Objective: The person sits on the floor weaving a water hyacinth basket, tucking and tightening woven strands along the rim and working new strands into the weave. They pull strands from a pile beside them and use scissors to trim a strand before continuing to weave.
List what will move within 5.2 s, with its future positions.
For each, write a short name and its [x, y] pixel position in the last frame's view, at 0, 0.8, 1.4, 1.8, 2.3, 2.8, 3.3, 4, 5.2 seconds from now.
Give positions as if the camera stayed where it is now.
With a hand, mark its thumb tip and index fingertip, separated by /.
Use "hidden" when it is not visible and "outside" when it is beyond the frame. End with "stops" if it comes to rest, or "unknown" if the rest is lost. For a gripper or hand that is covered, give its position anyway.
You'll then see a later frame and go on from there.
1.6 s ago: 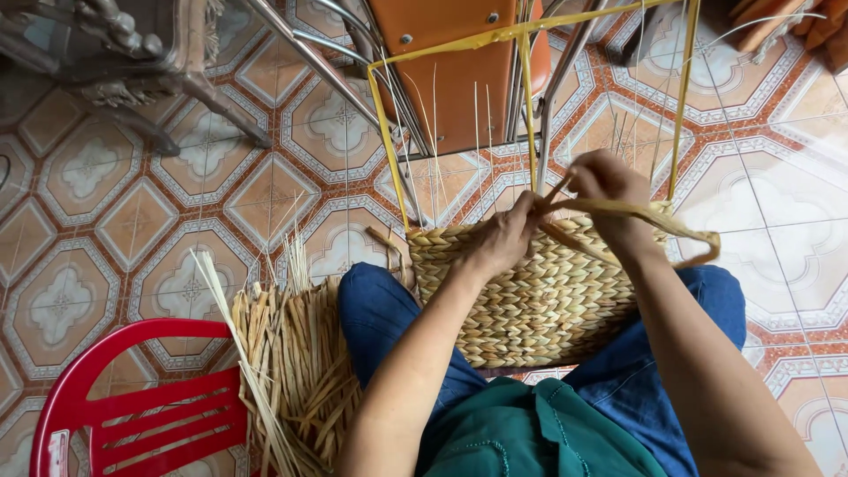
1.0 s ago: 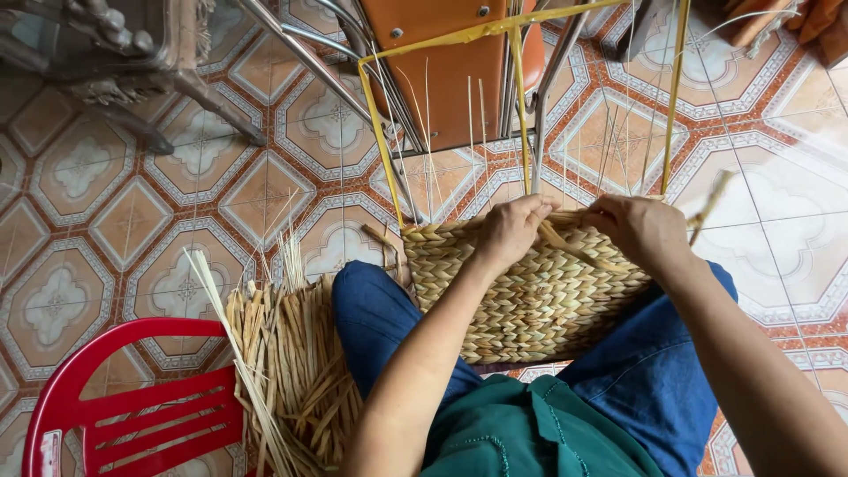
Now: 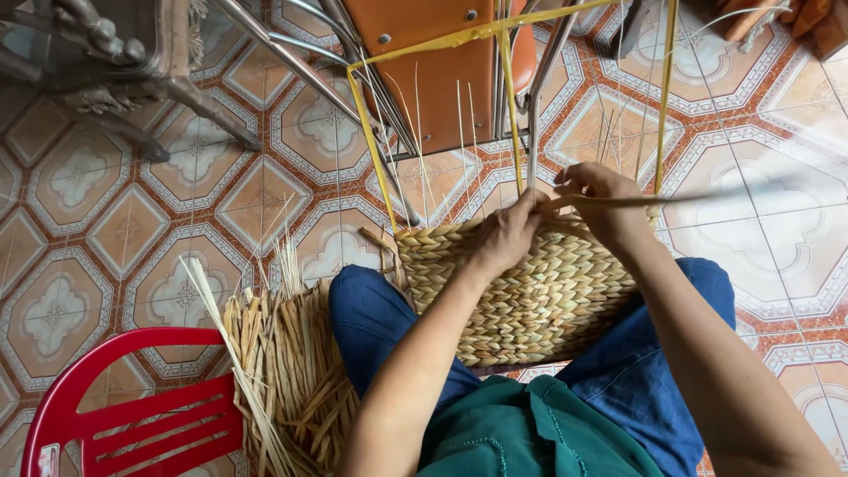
water hyacinth weaving strand: [636, 200] [602, 212] [655, 208] [652, 200] [659, 215] [652, 218] [609, 212] stops
left hand: [542, 214]/[545, 205] [557, 202]/[560, 198] [583, 205]/[580, 205] [556, 208]/[557, 203] [570, 197]/[572, 198] [577, 195]/[574, 201] [431, 235]/[414, 221] [382, 256]/[392, 247] [489, 248]/[490, 233]
right hand: [564, 187]/[563, 181] [617, 211]/[631, 211] [602, 208]/[601, 196] [582, 210]/[580, 180] [613, 222]/[592, 214] [601, 211]/[612, 204] [681, 209]/[688, 188] [634, 233]/[632, 215] [618, 240]/[624, 226]

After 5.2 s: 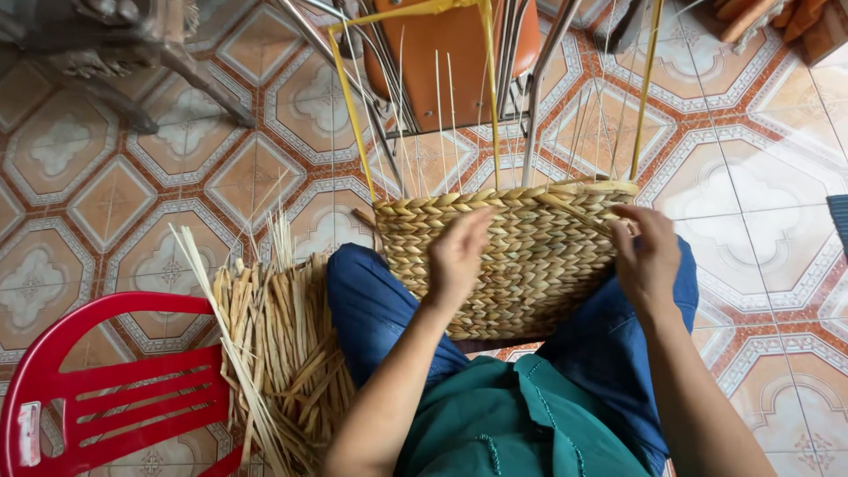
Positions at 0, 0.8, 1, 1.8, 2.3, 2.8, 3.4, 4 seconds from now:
water hyacinth weaving strand: [594, 189] [621, 128] [669, 150] [606, 198] [631, 195] [663, 133] [649, 112] [616, 202]
left hand: [486, 224]/[488, 210] [560, 185]/[554, 182] [557, 186]/[559, 182] [572, 179]/[571, 190] [569, 194]/[564, 169] [570, 191]/[563, 187] [567, 180]/[565, 182] [586, 184]/[583, 186]
right hand: [613, 223]/[619, 210] [591, 190]/[586, 182] [592, 163]/[588, 161] [618, 207]/[618, 203] [602, 225]/[608, 217] [602, 198]/[595, 186] [651, 189]/[642, 186] [631, 201]/[640, 202]

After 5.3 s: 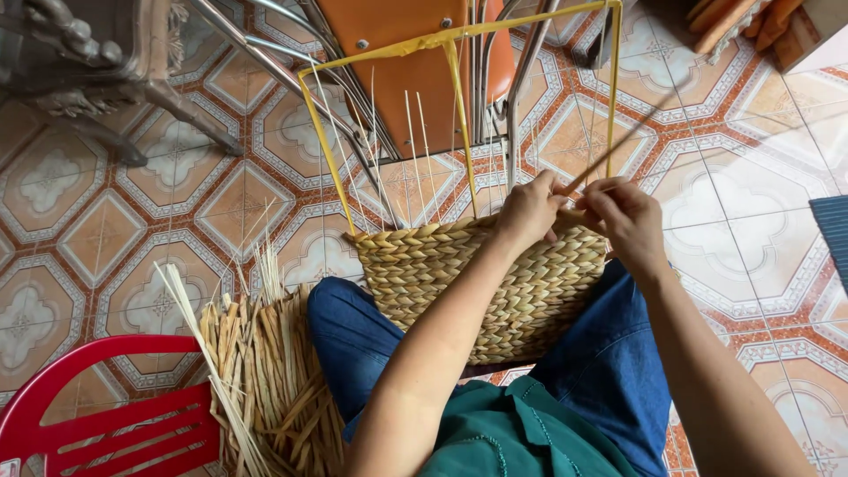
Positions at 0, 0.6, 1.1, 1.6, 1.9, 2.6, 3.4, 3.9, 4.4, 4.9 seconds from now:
water hyacinth weaving strand: [612, 150] [598, 207] [612, 208] [625, 179] [637, 148] [608, 209] [605, 154] [610, 195] [655, 188] [605, 186]
left hand: [565, 197]/[561, 194] [572, 184]/[566, 174] [600, 212]/[594, 194] [576, 199]/[576, 190] [571, 194]/[570, 191] [586, 185]/[586, 196] [604, 207]/[594, 207] [599, 183]/[596, 185] [618, 206]/[615, 183] [609, 187]/[605, 192]
right hand: [592, 194]/[586, 194] [617, 211]/[631, 209] [632, 213]/[638, 206] [594, 187]/[592, 163] [670, 175]/[660, 179] [627, 208]/[631, 206] [601, 184]/[596, 173] [624, 166]/[606, 180] [634, 198]/[630, 194] [618, 201]/[620, 196]

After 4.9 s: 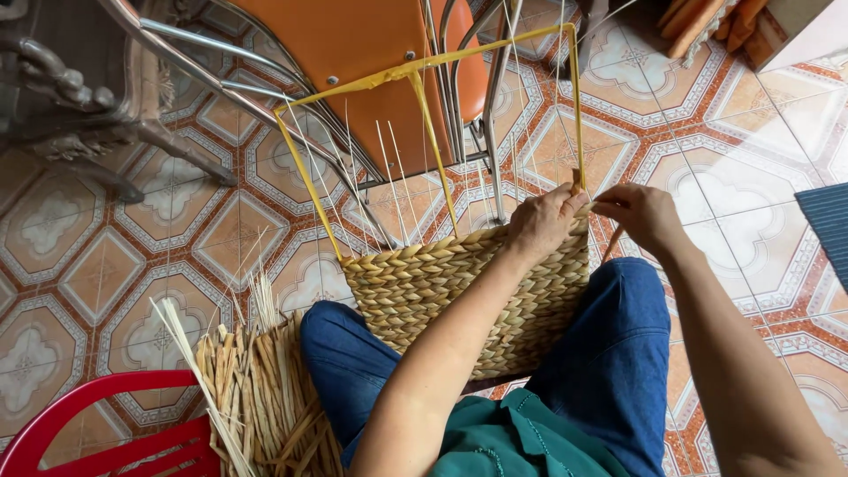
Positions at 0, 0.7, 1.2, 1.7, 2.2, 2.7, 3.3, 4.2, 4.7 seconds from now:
woven basket on yellow frame: [466, 297] [467, 295] [466, 295] [470, 295] [470, 296] [470, 295] [493, 276] [506, 277] [491, 289]
water hyacinth weaving strand: [583, 193] [559, 184] [561, 231] [548, 269] [559, 269] [564, 259] stops
long dried water hyacinth strand: hidden hidden hidden hidden hidden hidden hidden [195, 328] [89, 299]
left hand: [584, 195]/[582, 200] [573, 178]/[561, 181] [549, 255]/[558, 254] [549, 214]/[547, 207] [578, 213]/[582, 206] [543, 213]/[529, 218] [364, 283]/[364, 270] [200, 332]/[209, 327] [77, 300]/[75, 276]
right hand: [597, 207]/[599, 202] [581, 217]/[573, 184] [588, 214]/[574, 192] [573, 199]/[577, 192] [589, 195]/[587, 191] [578, 200]/[577, 196] [617, 223]/[611, 215] [630, 229]/[624, 219] [619, 232]/[615, 223]

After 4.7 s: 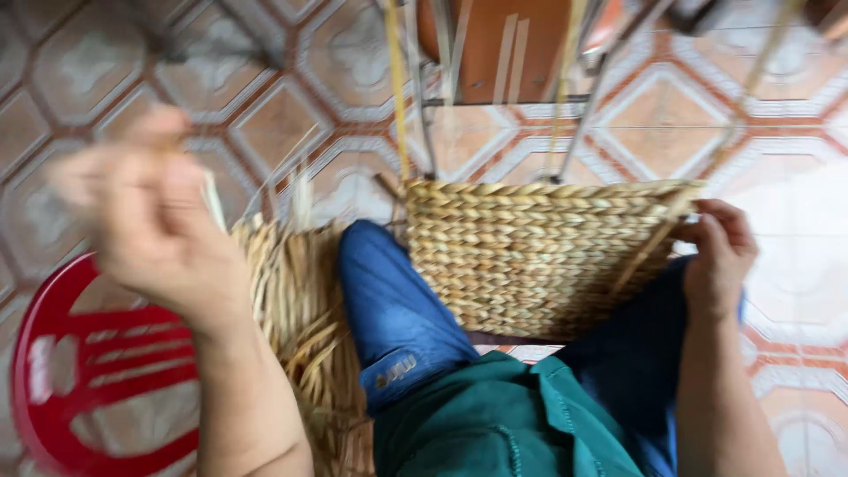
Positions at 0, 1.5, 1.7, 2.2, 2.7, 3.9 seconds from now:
woven basket on yellow frame: [541, 249] [530, 246] stops
water hyacinth weaving strand: [649, 245] [658, 231] [694, 147] [614, 98] [629, 177] hidden
long dried water hyacinth strand: [172, 156] [517, 206] [505, 211] [502, 198] [491, 208] [516, 138]
left hand: [161, 153]/[157, 123] [690, 217]/[672, 155] [631, 188]/[644, 169] [638, 178]/[628, 163] [619, 162]/[608, 156] [635, 160]/[635, 155]
right hand: [705, 218]/[704, 208] [684, 150]/[686, 149] [709, 148]/[704, 145] [658, 166]/[662, 157] [648, 168]/[644, 166] [646, 166]/[652, 157]

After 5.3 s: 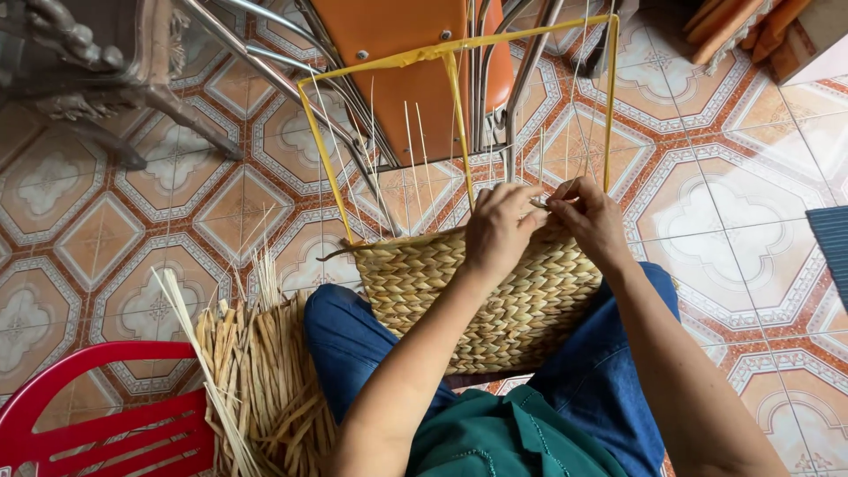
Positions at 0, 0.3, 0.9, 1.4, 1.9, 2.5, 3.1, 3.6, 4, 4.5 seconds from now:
long dried water hyacinth strand: [431, 237] [432, 244] [426, 239] [426, 258] [436, 239] [439, 187] [488, 302] [496, 236] [429, 238] [430, 253]
left hand: [542, 208]/[536, 193] [543, 227]/[532, 212] [549, 210]/[528, 204] [546, 219]/[543, 211] [520, 238]/[511, 218] [532, 217]/[526, 209] [526, 243]/[543, 223] [492, 230]/[479, 222] [496, 220]/[487, 216] [520, 216]/[515, 213]
right hand: [553, 203]/[557, 200] [554, 200]/[560, 198] [543, 210]/[545, 202] [545, 204]/[543, 203] [554, 197]/[555, 193] [536, 212]/[539, 203] [530, 213]/[526, 208] [525, 209]/[528, 203] [515, 226]/[512, 208] [526, 208]/[525, 203]

